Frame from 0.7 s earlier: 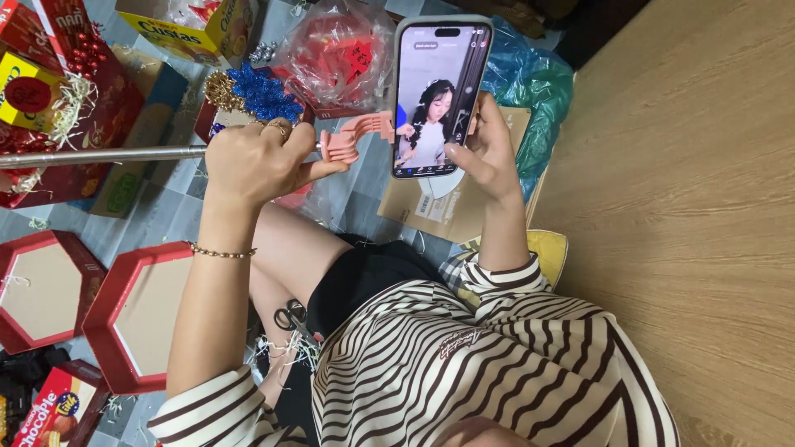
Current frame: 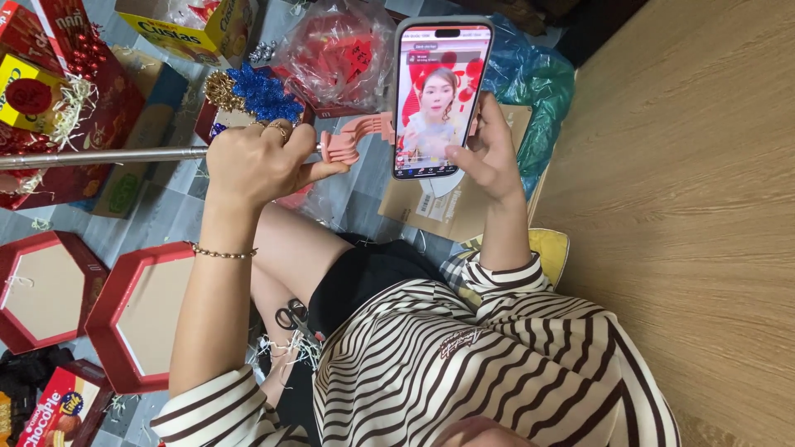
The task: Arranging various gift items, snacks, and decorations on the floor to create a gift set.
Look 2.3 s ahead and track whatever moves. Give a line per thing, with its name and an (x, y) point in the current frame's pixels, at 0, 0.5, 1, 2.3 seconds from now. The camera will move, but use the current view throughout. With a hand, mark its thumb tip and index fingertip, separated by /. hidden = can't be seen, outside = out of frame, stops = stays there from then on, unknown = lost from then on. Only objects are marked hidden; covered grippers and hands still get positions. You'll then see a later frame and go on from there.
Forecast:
left hand: (344, 159)/(291, 149) (345, 157)/(292, 148) (345, 155)/(297, 148) (344, 148)/(296, 133)
right hand: (444, 151)/(455, 93) (450, 142)/(456, 84) (460, 128)/(464, 83) (430, 142)/(448, 92)

